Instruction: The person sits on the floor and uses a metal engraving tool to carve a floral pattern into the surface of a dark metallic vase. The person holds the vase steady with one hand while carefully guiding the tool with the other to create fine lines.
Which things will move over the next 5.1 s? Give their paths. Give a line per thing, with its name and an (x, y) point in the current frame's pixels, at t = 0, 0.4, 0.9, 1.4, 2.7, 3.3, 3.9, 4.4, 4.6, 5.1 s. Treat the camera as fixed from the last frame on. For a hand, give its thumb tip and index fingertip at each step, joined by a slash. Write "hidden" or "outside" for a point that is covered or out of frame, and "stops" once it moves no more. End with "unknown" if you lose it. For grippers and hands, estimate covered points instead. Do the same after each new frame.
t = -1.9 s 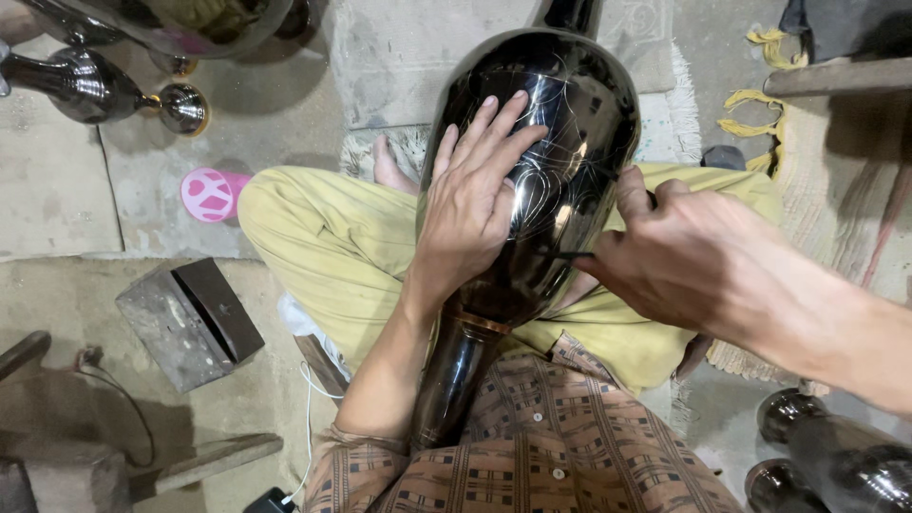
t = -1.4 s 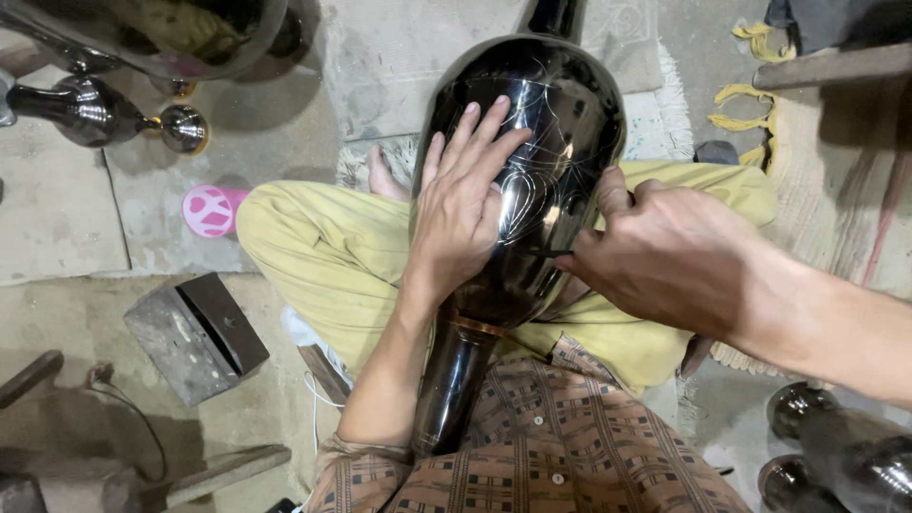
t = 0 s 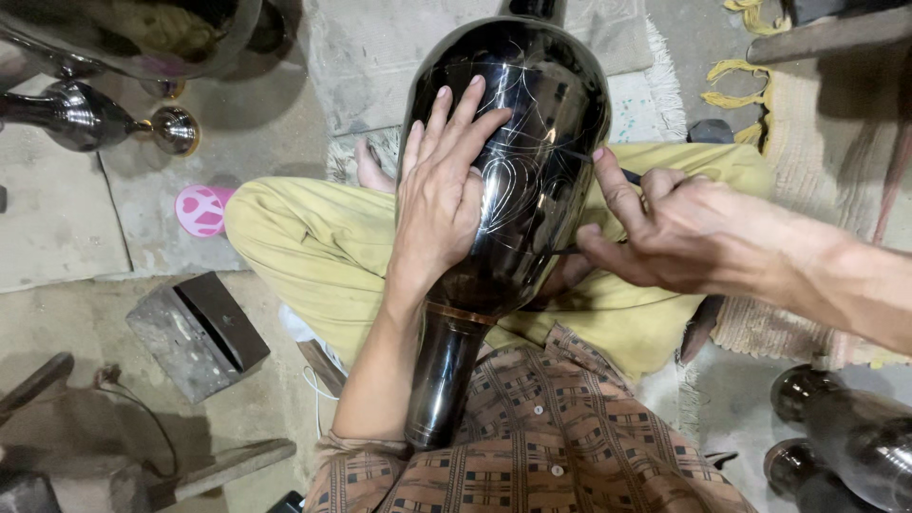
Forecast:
black metal compass-style engraving tool: (620, 207) (626, 206) (625, 199) (565, 219) (552, 215) (565, 186) (572, 189) (565, 211) (558, 215) (560, 218)
left hand: (468, 178)/(501, 113) (467, 176)/(503, 111) (462, 176)/(497, 112) (477, 240)/(522, 219) (467, 216)/(505, 172) (567, 221)/(589, 111) (607, 210)/(592, 111) (505, 248)/(485, 106) (498, 257)/(479, 124) (498, 257)/(479, 124)
right hand: (626, 227)/(574, 222) (655, 217)/(595, 225) (664, 201)/(590, 213) (581, 231)/(628, 209) (560, 236)/(620, 216) (558, 222)/(625, 202) (574, 220)/(610, 204) (615, 199)/(655, 211) (605, 220)/(640, 221) (616, 218)/(658, 222)

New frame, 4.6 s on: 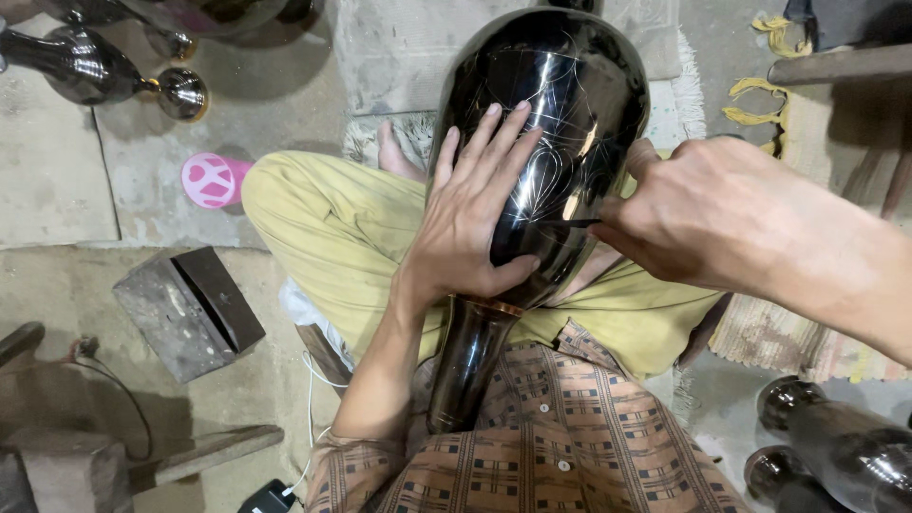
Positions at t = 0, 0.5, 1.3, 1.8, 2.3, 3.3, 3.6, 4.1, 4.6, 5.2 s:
large dark engraved metal vase: (533, 177) (536, 176) (546, 181) (555, 174) (560, 171) (529, 184) (534, 183) (544, 179) (553, 179) (555, 179)
black metal compass-style engraving tool: (596, 219) (596, 223) (644, 206) (643, 202) (646, 197) (590, 233) (631, 216) (643, 211) (644, 205) (645, 201)
right hand: (644, 227)/(679, 231) (654, 227)/(696, 233) (665, 216)/(696, 203) (679, 223)/(678, 182) (683, 217)/(735, 185) (623, 229)/(664, 242) (662, 235)/(684, 236) (644, 213)/(646, 209) (672, 220)/(661, 172) (668, 232)/(691, 193)

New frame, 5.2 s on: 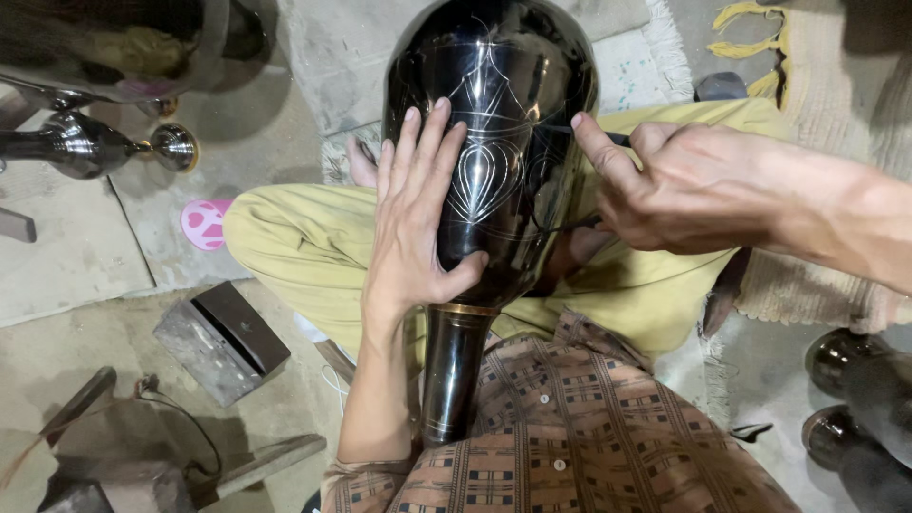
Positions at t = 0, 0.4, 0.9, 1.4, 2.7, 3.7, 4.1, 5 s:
black metal compass-style engraving tool: (607, 171) (673, 94) (649, 43) (686, 121) (690, 125) (685, 127) stops
left hand: (476, 261)/(460, 123) (421, 135)/(390, 77) (386, 125)/(366, 125) (388, 150)/(377, 103) (541, 247)/(568, 150) stops
right hand: (637, 201)/(655, 153) (679, 106)/(651, 106) (678, 61)/(624, 40) (708, 97)/(669, 79) (651, 167)/(665, 66) (648, 167)/(658, 70) stops

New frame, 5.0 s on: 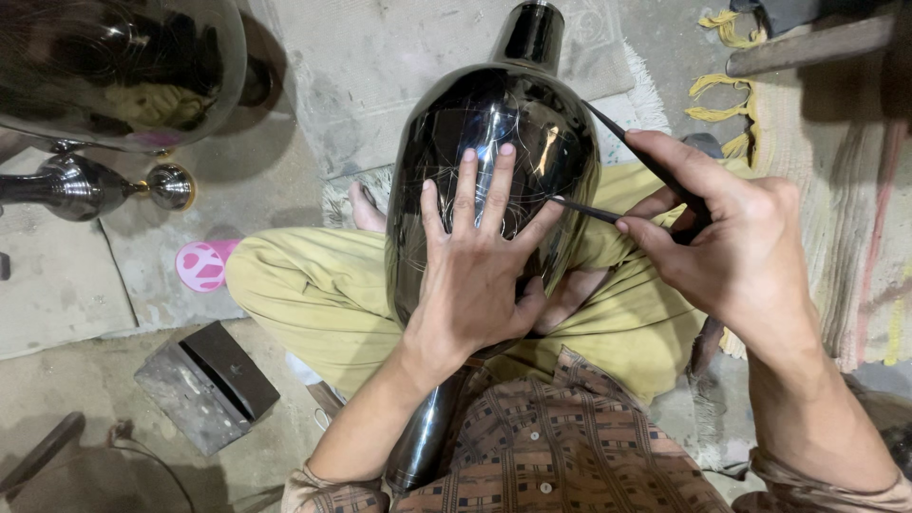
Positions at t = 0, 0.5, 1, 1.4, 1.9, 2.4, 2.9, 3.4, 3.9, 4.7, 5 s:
large dark engraved metal vase: (490, 224) (490, 224) (489, 225) (481, 224) (470, 227) (467, 227) (474, 226) (478, 223) (478, 221) (492, 224) (493, 219)
black metal compass-style engraving tool: (657, 184) (657, 184) (654, 185) (591, 200) (535, 259) (538, 262) (576, 247) (588, 249) (595, 245) (653, 154) (636, 106)
left hand: (535, 284)/(560, 198) (536, 285)/(560, 202) (535, 283)/(558, 200) (455, 233)/(474, 174) (444, 227)/(464, 178) (442, 229)/(468, 176) (437, 231)/(480, 180) (436, 230)/(488, 182) (437, 229)/(484, 183) (407, 184)/(419, 134) (402, 157)/(402, 122)
right hand: (629, 216)/(633, 136) (630, 216)/(632, 139) (627, 216)/(628, 137) (593, 233)/(556, 188) (529, 280)/(566, 271) (544, 288)/(544, 264) (565, 275)/(555, 257) (603, 258)/(575, 249) (612, 265)/(583, 250) (678, 160)/(641, 160) (665, 116)/(611, 125)

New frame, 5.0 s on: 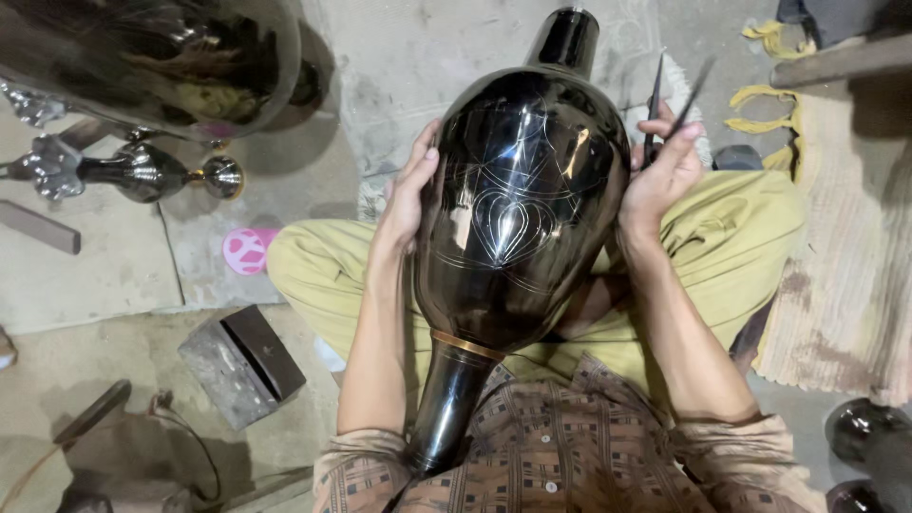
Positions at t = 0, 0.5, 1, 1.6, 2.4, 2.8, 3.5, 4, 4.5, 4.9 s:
black metal compass-style engraving tool: (667, 117) (635, 100) (696, 168) (689, 184) (687, 187) stops
left hand: (432, 155)/(434, 122) (425, 179)/(394, 179) (537, 231)/(554, 199) (571, 267)/(595, 193) (570, 265)/(595, 195) (568, 266)/(593, 197) (568, 265)/(593, 195) (569, 265)/(593, 194) (568, 263)/(593, 195) (563, 266)/(587, 199)
right hand: (696, 128)/(640, 134) (687, 86)/(617, 119) (671, 193)/(715, 112) (656, 216)/(676, 142) (653, 214)/(669, 146) (652, 218)/(669, 150) (650, 214)/(663, 146) stops

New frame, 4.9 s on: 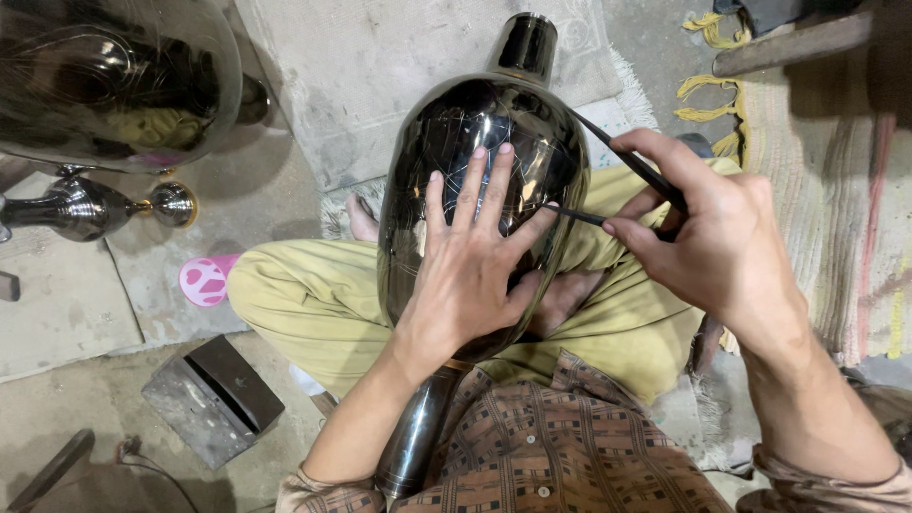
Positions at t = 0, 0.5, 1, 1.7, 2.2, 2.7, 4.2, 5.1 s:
black metal compass-style engraving tool: (640, 190) (562, 238) (544, 249) (545, 251) (564, 252) (560, 250) (588, 248) (607, 78)
left hand: (533, 276)/(550, 208) (437, 223)/(452, 176) (439, 224)/(457, 174) (443, 227)/(466, 181) (447, 231)/(478, 179) (475, 234)/(512, 176) (479, 234)/(524, 185) (397, 180)/(376, 173)
right hand: (616, 222)/(620, 149) (550, 285)/(534, 255) (532, 296)/(542, 266) (545, 283)/(512, 252) (554, 285)/(565, 260) (538, 300)/(565, 265) (623, 256)/(581, 255) (620, 86)/(583, 92)

